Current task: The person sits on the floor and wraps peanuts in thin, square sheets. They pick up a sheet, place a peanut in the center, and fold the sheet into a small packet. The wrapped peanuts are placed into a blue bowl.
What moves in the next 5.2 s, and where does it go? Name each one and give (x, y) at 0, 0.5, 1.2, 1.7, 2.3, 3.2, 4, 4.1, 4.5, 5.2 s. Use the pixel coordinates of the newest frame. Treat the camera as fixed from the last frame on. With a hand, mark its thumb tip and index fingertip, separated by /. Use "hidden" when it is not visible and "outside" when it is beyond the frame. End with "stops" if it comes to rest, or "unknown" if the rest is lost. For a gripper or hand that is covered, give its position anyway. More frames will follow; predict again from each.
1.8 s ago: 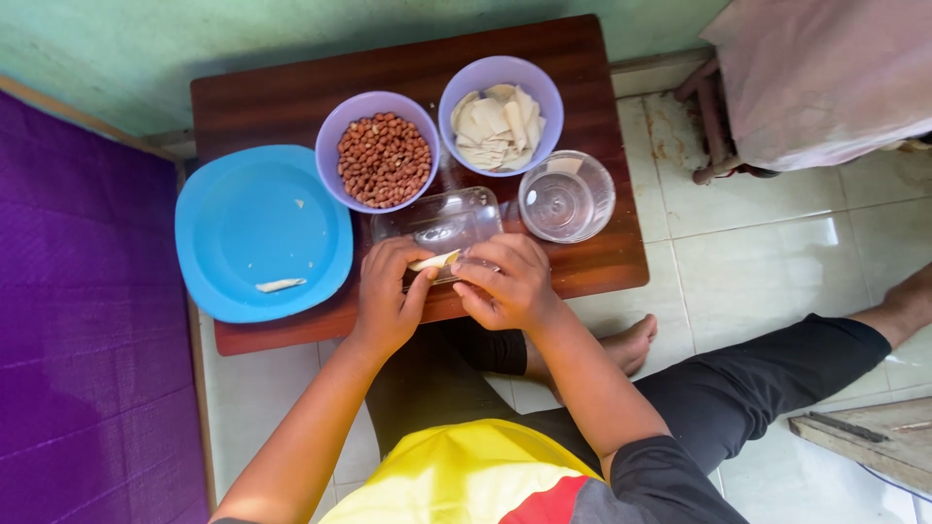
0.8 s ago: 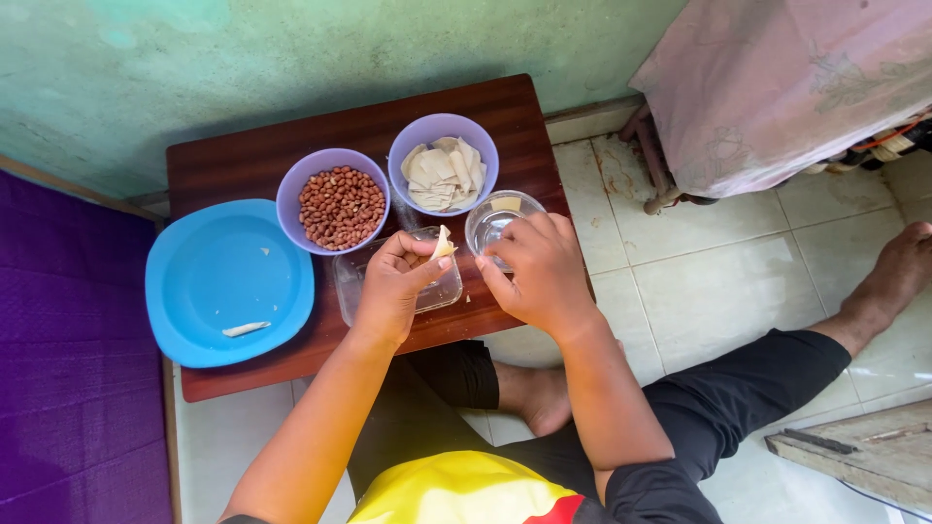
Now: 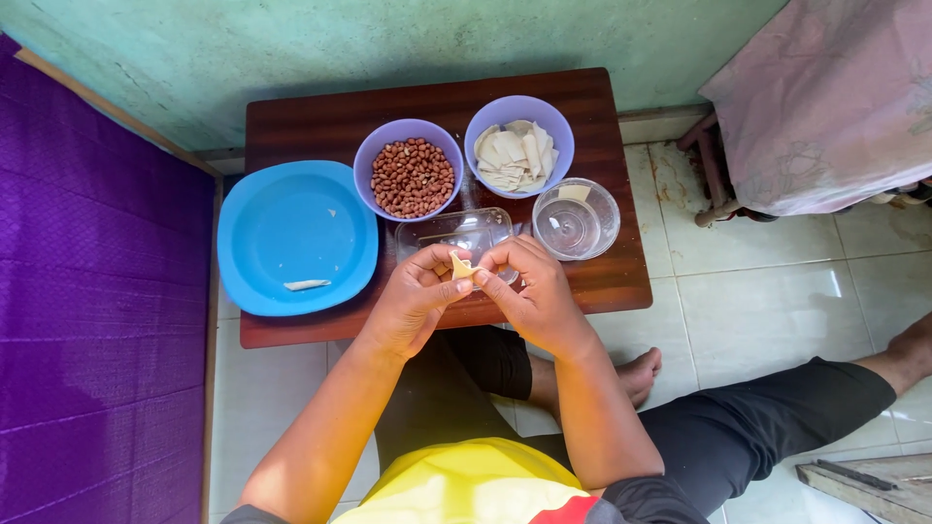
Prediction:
thin pale dough sheet: (462, 268) (448, 273) (446, 300) (456, 310) (455, 309) (461, 275) (479, 263) (480, 270) (481, 280) (468, 286)
left hand: (477, 290)/(465, 257) (473, 295)/(455, 262) (471, 308)/(451, 286) (471, 309)/(453, 294) (469, 309)/(451, 294) (463, 275)/(467, 269) (474, 271)/(466, 256) (473, 268)/(466, 258) (474, 269)/(467, 262) (467, 272)/(467, 262)
right hand: (477, 270)/(482, 277) (468, 282)/(471, 281) (467, 297)/(470, 297) (470, 300)/(475, 293) (473, 298)/(480, 295) (481, 271)/(479, 275) (489, 278)/(484, 272) (514, 284)/(508, 268) (515, 285)/(506, 261) (485, 279)/(482, 262)

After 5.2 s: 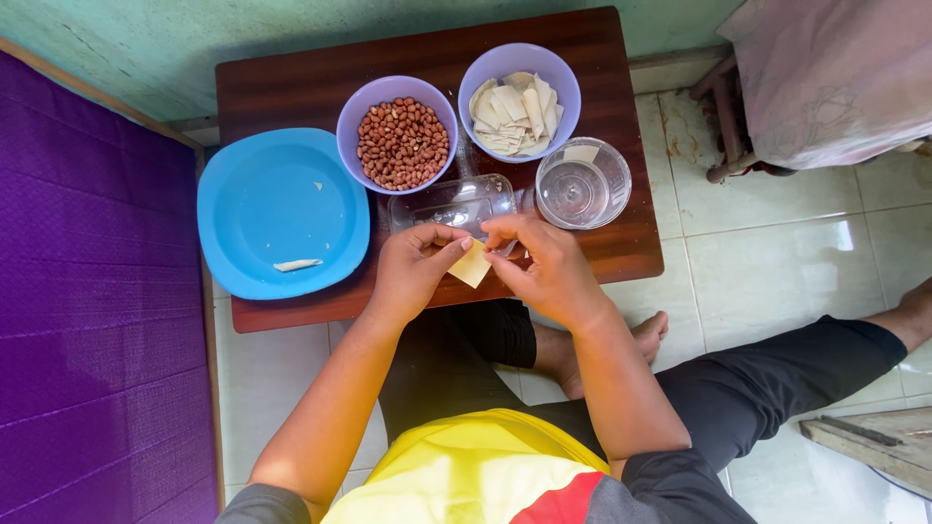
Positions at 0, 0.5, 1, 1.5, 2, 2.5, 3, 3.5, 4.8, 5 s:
left hand: (468, 246)/(468, 236) (463, 253)/(467, 244) (468, 258)/(468, 243) (463, 262)/(466, 244) (463, 261)/(464, 248) (466, 268)/(463, 242) (469, 266)/(456, 248) (471, 263)/(467, 259) (479, 266)/(468, 249) (478, 267)/(469, 250)
right hand: (488, 255)/(485, 238) (477, 251)/(466, 239) (474, 250)/(460, 232) (474, 251)/(458, 231) (473, 257)/(463, 226) (472, 262)/(468, 225) (500, 245)/(495, 214) (475, 264)/(481, 222) stops

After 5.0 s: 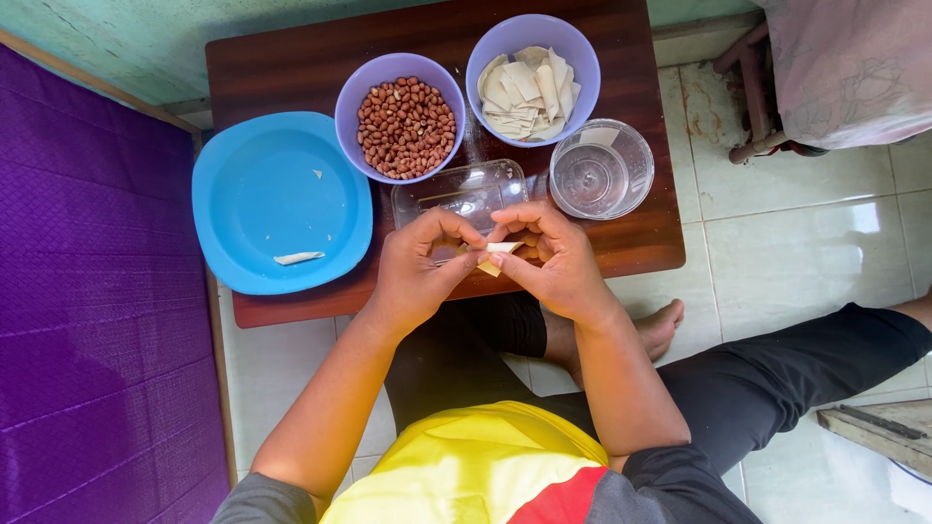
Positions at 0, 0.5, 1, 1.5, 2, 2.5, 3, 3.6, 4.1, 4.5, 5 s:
thin pale dough sheet: (494, 255) (494, 249) (494, 248) (497, 243) (492, 246) (498, 244) (486, 236) (482, 237) (482, 248) stops
left hand: (487, 258)/(477, 241) (487, 258)/(476, 233) (484, 259)/(472, 238) (483, 256)/(483, 242) (493, 260)/(486, 236) (488, 254)/(474, 237) (484, 241)/(467, 220) (482, 245)/(479, 227) (492, 244)/(472, 242) stops
right hand: (492, 258)/(495, 216) (492, 254)/(500, 227) (487, 257)/(489, 215) (498, 247)/(497, 203) (495, 249)/(499, 216) (489, 254)/(495, 211) (496, 248)/(516, 189) (492, 272)/(525, 202) (521, 255)/(567, 187) (515, 261)/(548, 200) (516, 257)/(545, 207)

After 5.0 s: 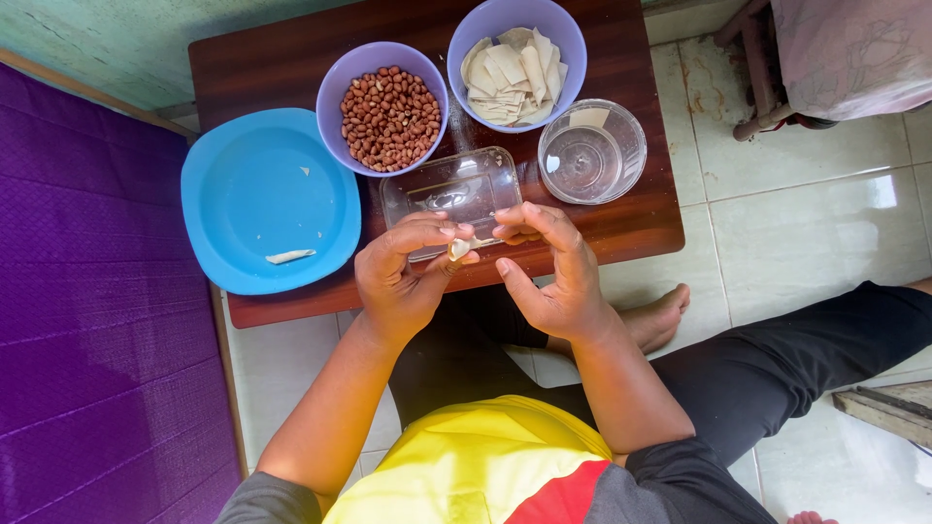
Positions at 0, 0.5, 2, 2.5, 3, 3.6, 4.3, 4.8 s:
thin pale dough sheet: (459, 249) (474, 249) (501, 244) (497, 246) (495, 244) (487, 247) (482, 240) (488, 248)
left hand: (473, 250)/(453, 237) (483, 256)/(463, 249) (496, 254)/(489, 231) (492, 248)/(483, 221) (487, 244)/(474, 213) (488, 262)/(476, 222) (482, 254)/(469, 226) (488, 257)/(469, 245)
right hand: (497, 255)/(522, 203) (502, 251)/(523, 224) (504, 251)/(549, 177) (502, 252)/(529, 179) (500, 246)/(529, 169) (492, 260)/(514, 184) (497, 261)/(538, 168) (495, 262)/(505, 205)

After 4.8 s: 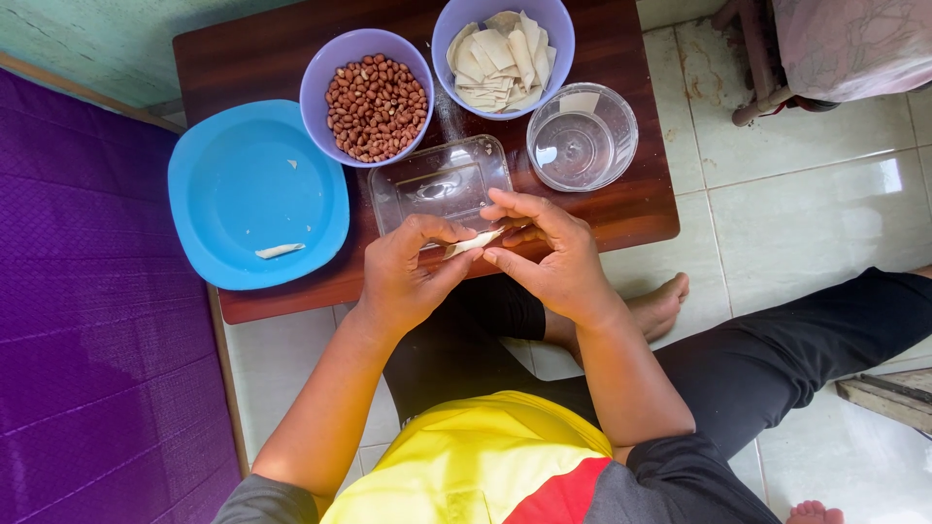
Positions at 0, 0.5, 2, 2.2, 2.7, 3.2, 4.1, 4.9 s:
thin pale dough sheet: (475, 242) (465, 227) (461, 254) (453, 253) (451, 250) (452, 243) (449, 241) (458, 250)
left hand: (476, 251)/(455, 238) (458, 232)/(425, 208) (472, 270)/(463, 241) (455, 266)/(449, 244) (448, 264)/(442, 242) (459, 258)/(452, 234) (446, 239)/(447, 232) (450, 252)/(453, 212)
right hand: (483, 256)/(492, 196) (486, 250)/(496, 195) (470, 253)/(470, 248) (457, 258)/(459, 246) (455, 257)/(453, 233) (457, 246)/(456, 234) (454, 247)/(453, 220) (452, 256)/(455, 239)

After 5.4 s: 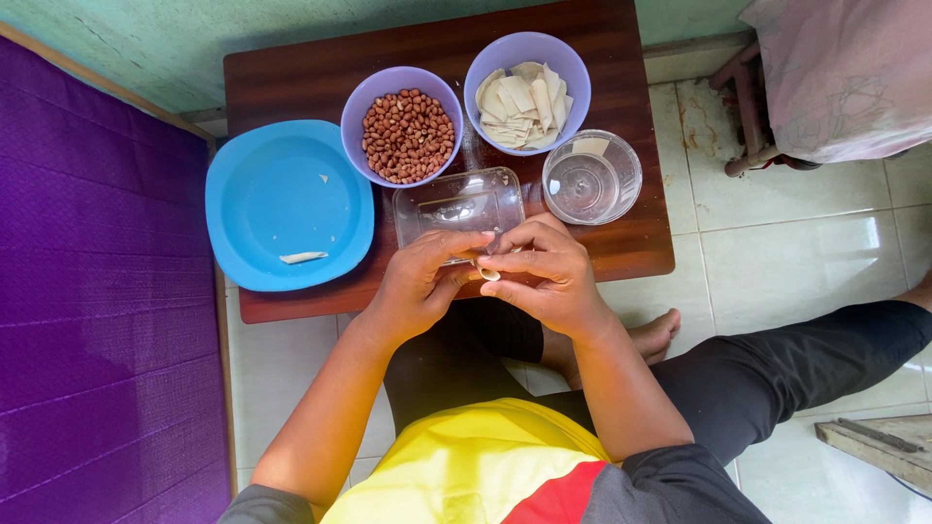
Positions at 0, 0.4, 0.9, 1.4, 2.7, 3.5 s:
thin pale dough sheet: (486, 271) (482, 269) (481, 268) (489, 272) (367, 270) (257, 250)
left hand: (476, 269)/(487, 237) (479, 270)/(489, 240) (478, 271)/(485, 242) (480, 272)/(487, 240) (372, 279)/(359, 244) (241, 261)/(244, 238)
right hand: (476, 285)/(483, 264) (481, 285)/(486, 269) (486, 279)/(487, 269) (476, 284)/(479, 264) (384, 272)/(380, 260) (273, 242)/(267, 240)

